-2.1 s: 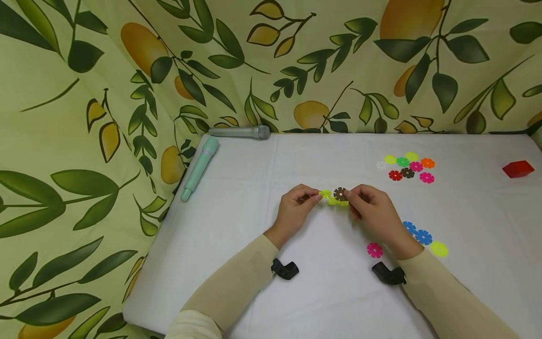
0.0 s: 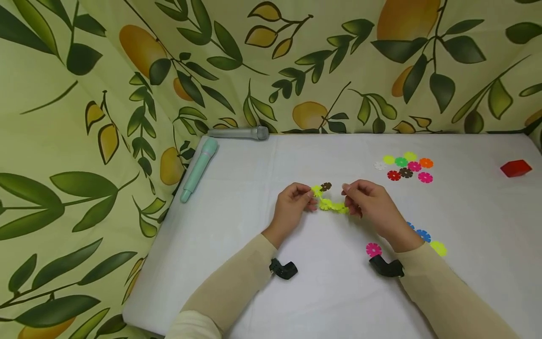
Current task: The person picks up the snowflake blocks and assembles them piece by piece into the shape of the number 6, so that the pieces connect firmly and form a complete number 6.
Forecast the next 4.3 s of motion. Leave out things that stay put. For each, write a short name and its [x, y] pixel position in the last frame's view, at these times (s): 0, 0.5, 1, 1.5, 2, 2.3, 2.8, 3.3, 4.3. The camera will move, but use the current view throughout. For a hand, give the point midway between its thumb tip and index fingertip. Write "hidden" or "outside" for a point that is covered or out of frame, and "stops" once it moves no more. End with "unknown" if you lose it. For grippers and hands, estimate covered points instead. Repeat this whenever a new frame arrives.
brown snowflake block: [326, 186] [332, 194] [346, 181] [333, 193] [332, 192] [333, 194] [332, 196] [331, 197] [316, 186]
left hand: [317, 194] [324, 201] [323, 200] [327, 203] [328, 202] [329, 204] [329, 207] [329, 205] [318, 189]
right hand: [349, 191] [340, 198] [354, 185] [340, 196] [340, 196] [341, 198] [342, 203] [337, 203] [391, 210]

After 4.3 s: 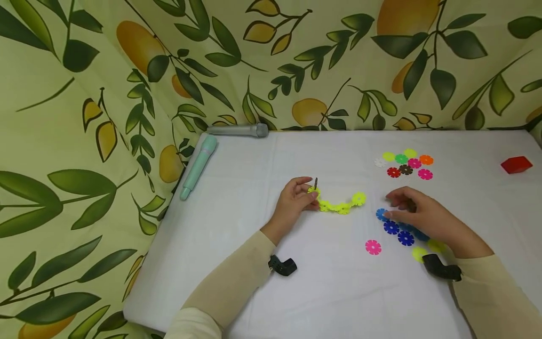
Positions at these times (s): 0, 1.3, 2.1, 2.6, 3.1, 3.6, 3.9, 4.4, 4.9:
yellow snowflake block chain: [339, 208] [339, 212] [344, 217] [345, 218] [346, 222] [344, 226] [344, 222] [332, 193] [336, 208]
brown snowflake block: [316, 184] [319, 187] [327, 189] [330, 191] [329, 196] [330, 197] [326, 192] [312, 190] [313, 195]
light blue snowflake block: [382, 215] [362, 193] [337, 184] [336, 184] [336, 189] [337, 191] [331, 184] [308, 181] [312, 184]
left hand: [318, 187] [325, 192] [325, 200] [327, 201] [328, 203] [328, 204] [324, 200] [317, 186] [319, 186]
right hand: [391, 207] [370, 194] [345, 184] [345, 184] [344, 190] [343, 193] [349, 181] [386, 193] [395, 227]

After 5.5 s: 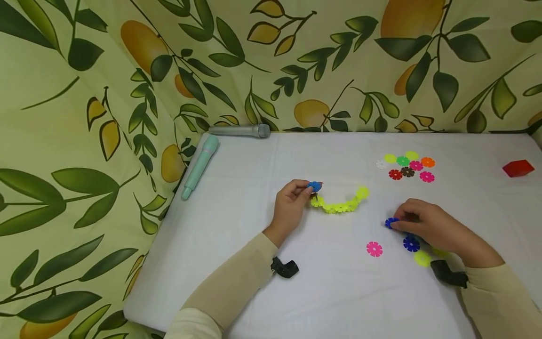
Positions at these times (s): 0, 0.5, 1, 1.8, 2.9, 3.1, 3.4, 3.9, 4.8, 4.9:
yellow snowflake block chain: [340, 207] [340, 204] [338, 201] [336, 200] [337, 198] [339, 195] [344, 208] stops
dark blue snowflake block: [392, 223] [372, 203] [342, 189] [333, 184] [317, 176] [316, 175] [320, 180] [314, 181] stops
pink snowflake block: [374, 249] [374, 249] [374, 249] [374, 249] [374, 249] [374, 249] [373, 248] [377, 245] [374, 232] [373, 230]
right hand: [398, 228] [382, 208] [353, 192] [341, 187] [346, 192] [357, 206] [368, 243] [375, 252] [380, 237] [380, 235]

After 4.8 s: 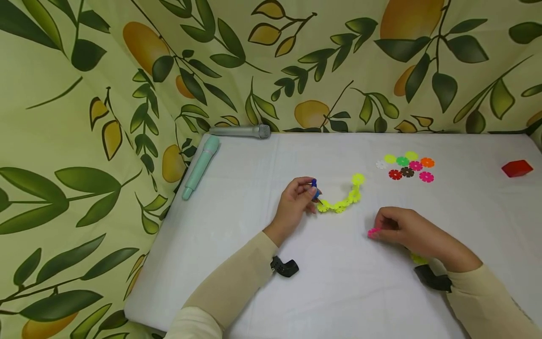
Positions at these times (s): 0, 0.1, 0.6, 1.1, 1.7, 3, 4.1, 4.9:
yellow snowflake block chain: [343, 205] [343, 205] [349, 202] [348, 204] [342, 206] [351, 207] [354, 204] [357, 207]
dark blue snowflake block: [313, 183] [314, 185] [317, 189] [319, 192] [323, 192] [321, 192] stops
pink snowflake block: [374, 232] [373, 230] [373, 215] [357, 199] [334, 191] [323, 184] [316, 186] [318, 188]
light blue snowflake block: [410, 228] [410, 228] [410, 228] [410, 228] [410, 228] [410, 228] [410, 228] [420, 216]
left hand: [319, 186] [321, 188] [323, 190] [326, 192] [330, 195] [327, 195] [322, 190] [321, 189]
right hand: [380, 237] [380, 234] [380, 220] [365, 204] [343, 195] [349, 181] [416, 228] [419, 219]

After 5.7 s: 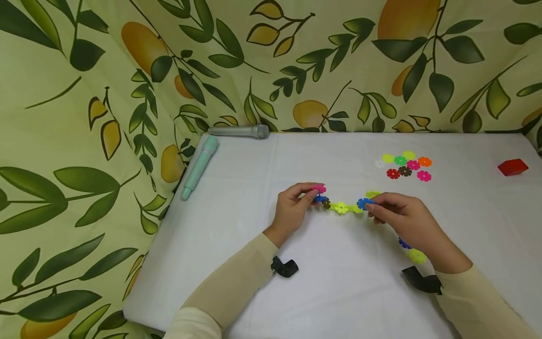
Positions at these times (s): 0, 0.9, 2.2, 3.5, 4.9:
yellow snowflake block chain: [352, 208] [339, 209] [354, 208] [354, 205] [352, 199]
pink snowflake block: [319, 189] [322, 193] [313, 191] [306, 188] [308, 189]
light blue snowflake block: [365, 204] [333, 191] [320, 187] [312, 184] [313, 184]
light blue snowflake block: [427, 235] [427, 235] [427, 235] [427, 235] [419, 217]
right hand: [374, 210] [342, 195] [405, 189] [433, 235] [423, 221]

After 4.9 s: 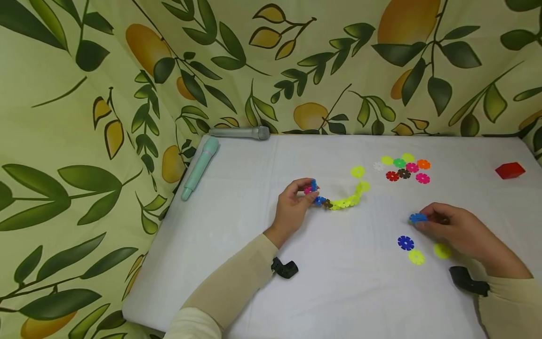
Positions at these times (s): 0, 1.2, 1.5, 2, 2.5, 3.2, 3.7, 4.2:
yellow snowflake block chain: [351, 201] [345, 208] [345, 207] [345, 207] [347, 208] [350, 212] [351, 206] [356, 200]
pink snowflake block: [308, 190] [315, 194] [316, 196] [317, 198] [319, 200] [319, 200] [319, 200] [311, 195]
light blue snowflake block: [313, 186] [322, 192] [324, 194] [325, 195] [326, 198] [330, 202] [325, 195] [315, 189]
light blue snowflake block: [418, 218] [332, 191] [333, 193] [333, 194] [335, 195] [338, 201] [329, 190] [318, 184]
left hand: [319, 189] [328, 196] [330, 198] [330, 198] [332, 198] [337, 204] [333, 196] [325, 190]
right hand: [422, 223] [343, 197] [345, 199] [344, 198] [344, 199] [349, 207] [349, 195] [421, 180]

